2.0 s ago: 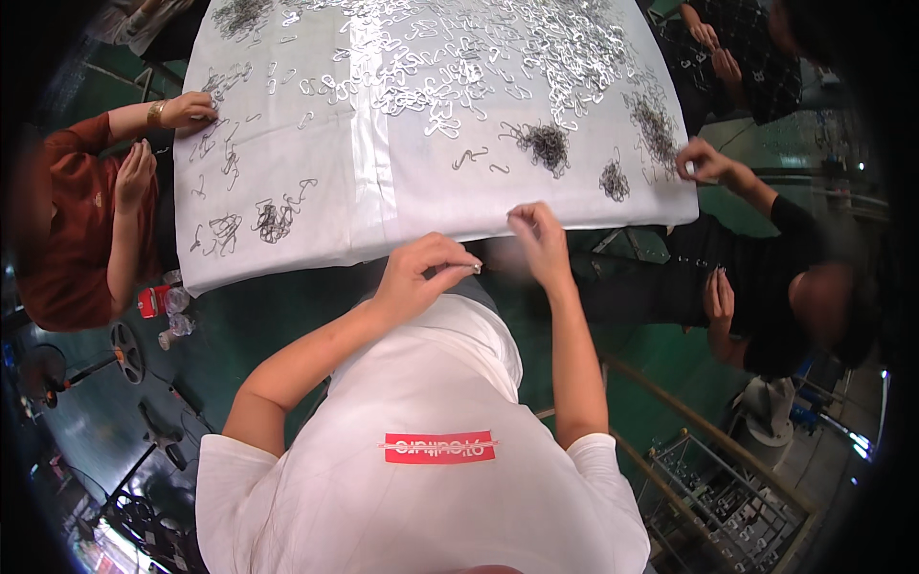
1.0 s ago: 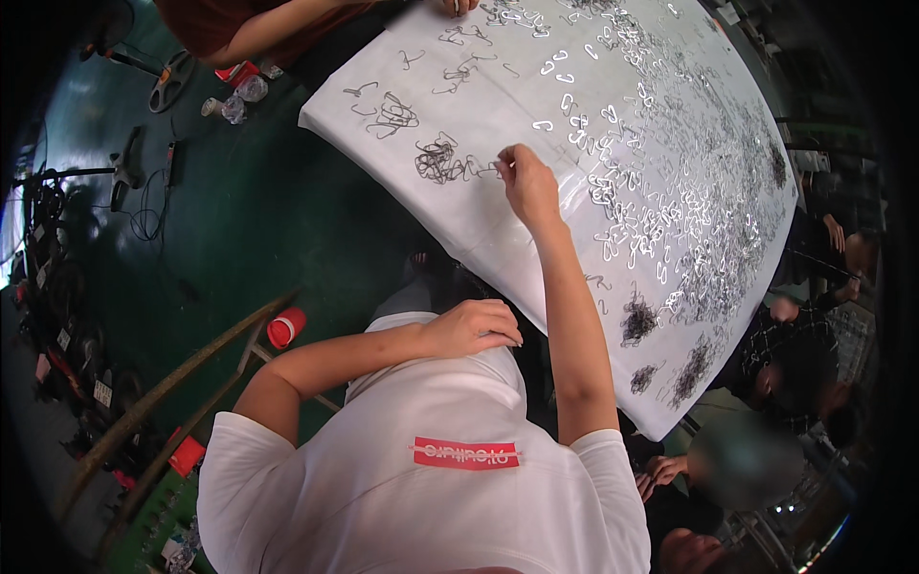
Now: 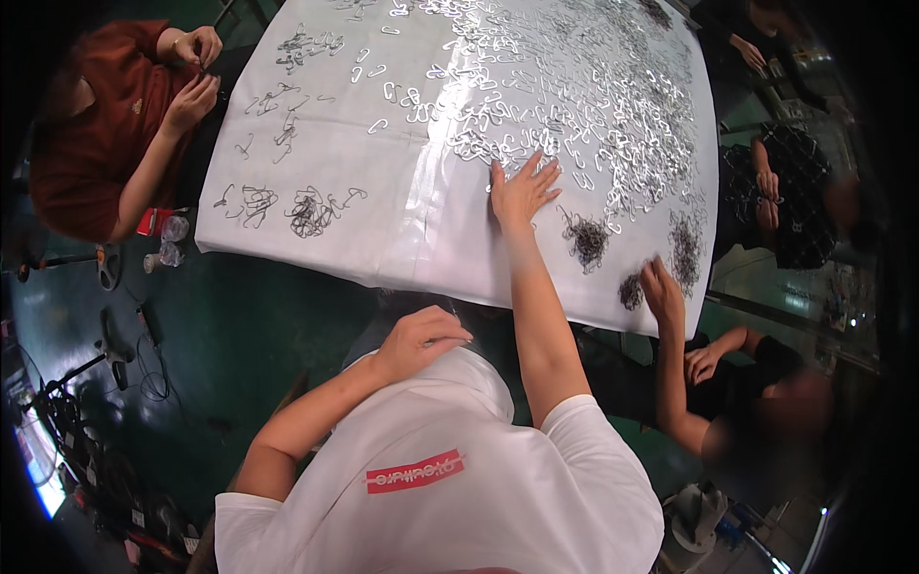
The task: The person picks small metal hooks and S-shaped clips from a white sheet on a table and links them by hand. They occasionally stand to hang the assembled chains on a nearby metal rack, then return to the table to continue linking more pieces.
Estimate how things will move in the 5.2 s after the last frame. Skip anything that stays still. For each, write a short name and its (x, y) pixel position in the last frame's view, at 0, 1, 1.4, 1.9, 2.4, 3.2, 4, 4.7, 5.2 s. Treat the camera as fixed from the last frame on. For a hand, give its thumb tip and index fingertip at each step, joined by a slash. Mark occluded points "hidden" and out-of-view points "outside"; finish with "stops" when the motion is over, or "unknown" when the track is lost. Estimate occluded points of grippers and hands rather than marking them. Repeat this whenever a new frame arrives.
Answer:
pile of silver S-shaped clips: (531, 108) (532, 94) (537, 102) (527, 90) (492, 74) (517, 102) (501, 83) stops
left hand: (457, 342)/(466, 336) (495, 328)/(502, 319) (510, 330)/(517, 321) (507, 335)/(520, 325) (509, 331)/(517, 322) (498, 331)/(505, 324) (504, 330)/(511, 320) (495, 338)/(504, 328) (480, 327)/(487, 317)
right hand: (493, 165)/(542, 153) (504, 83)/(524, 66) (609, 89)/(632, 94) (547, 55)/(571, 52) (372, 116)/(370, 89) (643, 155)/(660, 165) (539, 48)/(548, 39) (492, 51)/(496, 49) (642, 264)/(648, 263)

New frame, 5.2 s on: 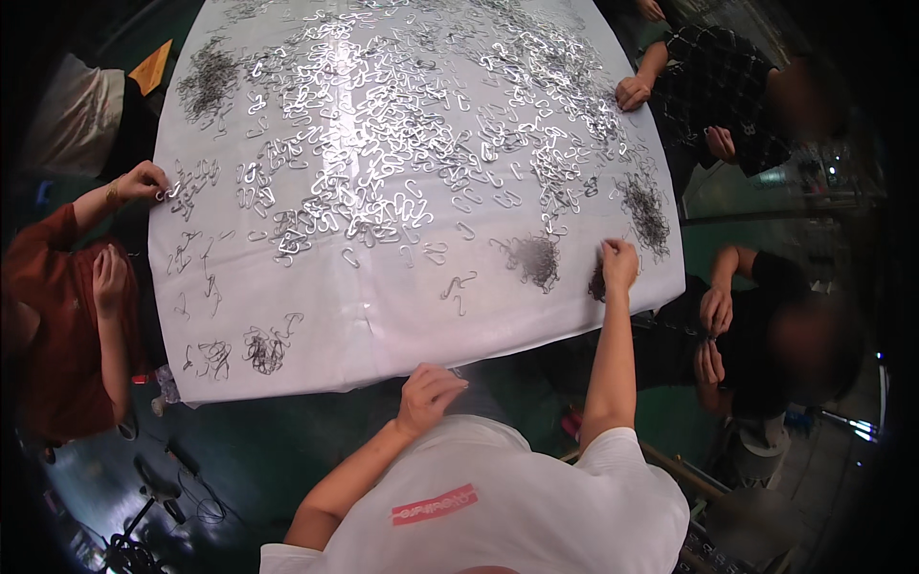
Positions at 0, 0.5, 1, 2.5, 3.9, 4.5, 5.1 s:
small bunch of metal hooks and clips: hidden (459, 382) hidden (440, 392) hidden hidden (412, 403)
pile of silver S-shaped clips: (402, 136) (402, 136) (367, 145) (376, 166) stops
left hand: (460, 391)/(462, 382) (454, 389)/(456, 379) (465, 389)/(464, 380) (436, 402)/(441, 396) (442, 415)/(444, 410) (426, 403)/(426, 391) (409, 408)/(411, 402)
right hand: (605, 246)/(611, 242) (501, 144)/(498, 131) (375, 203)/(369, 173) (543, 252)/(552, 229) (493, 252)/(501, 253) (242, 334)/(244, 317) (521, 287)/(521, 278)

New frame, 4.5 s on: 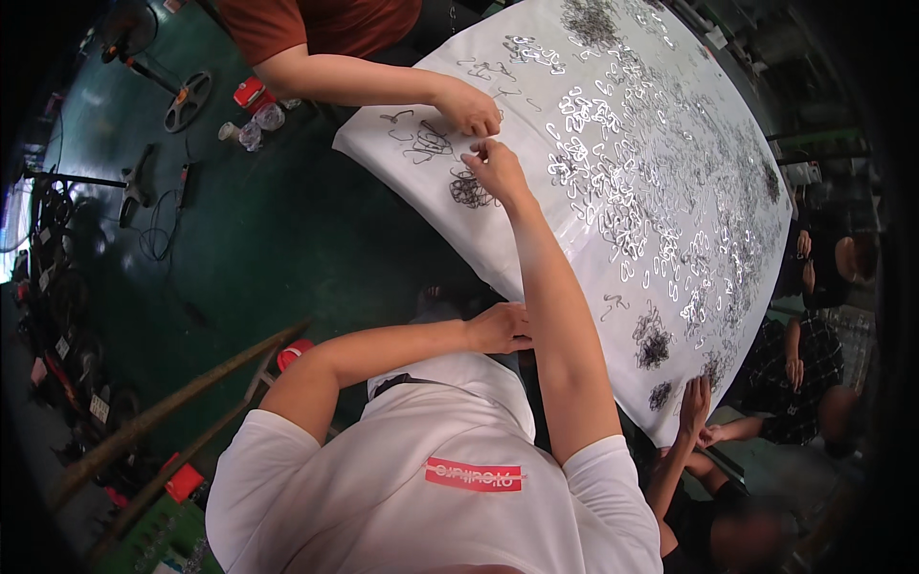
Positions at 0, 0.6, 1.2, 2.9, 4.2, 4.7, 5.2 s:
small bunch of metal hooks and clips: hidden (535, 334) (548, 341) (545, 357) (533, 341) (536, 333) (552, 344)
small tangle of thin wire hooks: hidden (640, 327) (596, 302) (612, 316) stops
left hand: (536, 344)/(544, 336) (528, 335)/(538, 332) (535, 343)/(546, 340) (537, 356)/(546, 351) (566, 244)/(566, 238) (550, 325)/(555, 320) (555, 344)/(560, 339)
right hand: (466, 157)/(474, 152) (622, 346)/(625, 341) (605, 314)/(611, 293) (560, 368)/(560, 362) (534, 353)/(539, 351) (535, 340)/(537, 339) (540, 344)/(547, 342)

